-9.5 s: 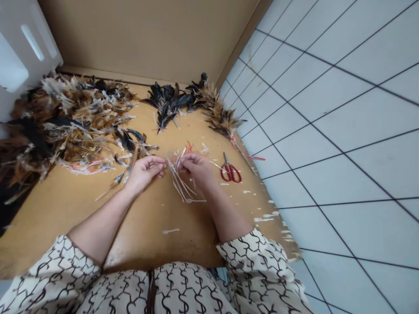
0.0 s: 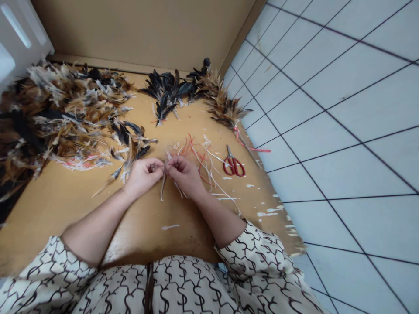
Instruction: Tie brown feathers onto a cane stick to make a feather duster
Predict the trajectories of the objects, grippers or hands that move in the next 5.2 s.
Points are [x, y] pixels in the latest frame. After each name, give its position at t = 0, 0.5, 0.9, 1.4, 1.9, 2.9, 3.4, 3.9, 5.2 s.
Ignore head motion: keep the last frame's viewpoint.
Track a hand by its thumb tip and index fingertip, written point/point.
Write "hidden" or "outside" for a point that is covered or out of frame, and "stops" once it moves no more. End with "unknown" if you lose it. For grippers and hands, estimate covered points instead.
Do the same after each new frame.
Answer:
white plastic tying string: [164, 171] [164, 170] [164, 170] [167, 164] [166, 165] [168, 162] [165, 162] [166, 165] [166, 166]

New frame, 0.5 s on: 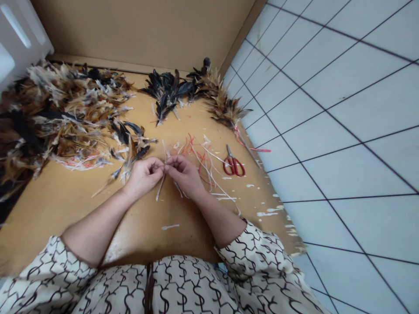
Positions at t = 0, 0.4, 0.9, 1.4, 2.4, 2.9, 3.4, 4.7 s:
white plastic tying string: [164, 170] [164, 170] [167, 164] [166, 165] [168, 162] [165, 162] [166, 164] [166, 166]

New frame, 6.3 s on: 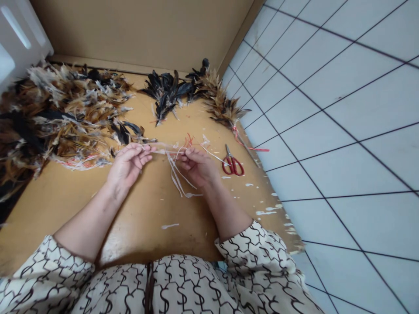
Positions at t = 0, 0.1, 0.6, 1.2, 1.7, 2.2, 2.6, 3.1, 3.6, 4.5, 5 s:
white plastic tying string: [164, 151] [169, 157] [168, 161] [167, 165] stops
left hand: [144, 147]/[139, 148] [141, 145]/[135, 146] [169, 166]/[164, 160] [171, 169]/[165, 171] [170, 168]/[164, 170] [167, 168]/[163, 169] [167, 169]/[163, 170] [166, 170]/[164, 172] [164, 173]/[163, 175] [165, 173]/[165, 174] [168, 171]/[164, 172]
right hand: [182, 151]/[187, 153] [186, 148]/[192, 150] [169, 160]/[173, 162] [166, 164]/[169, 165] [164, 166]/[169, 164] [162, 166]/[165, 164] [161, 168]/[167, 167] [163, 170]/[167, 168] [162, 172]/[168, 171] [163, 173]/[169, 171] [165, 170]/[169, 169]

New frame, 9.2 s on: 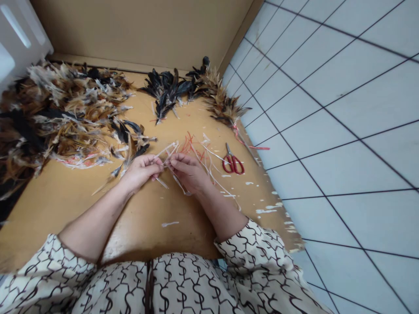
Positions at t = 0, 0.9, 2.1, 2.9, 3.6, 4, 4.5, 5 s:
white plastic tying string: [164, 161] [170, 145] [162, 173] [165, 179] [179, 167] [208, 141] [201, 152] [215, 162]
left hand: [165, 169]/[162, 168] [145, 147]/[136, 151] [170, 167]/[164, 172] [177, 172]/[165, 184] [177, 174]/[173, 185] [163, 158]/[161, 168] stops
right hand: [170, 161]/[172, 164] [198, 139]/[208, 152] [156, 168]/[156, 167] [164, 163]/[156, 170] [187, 144]/[192, 152] [215, 136]/[215, 143] [193, 155]/[193, 156] [219, 181]/[218, 184]

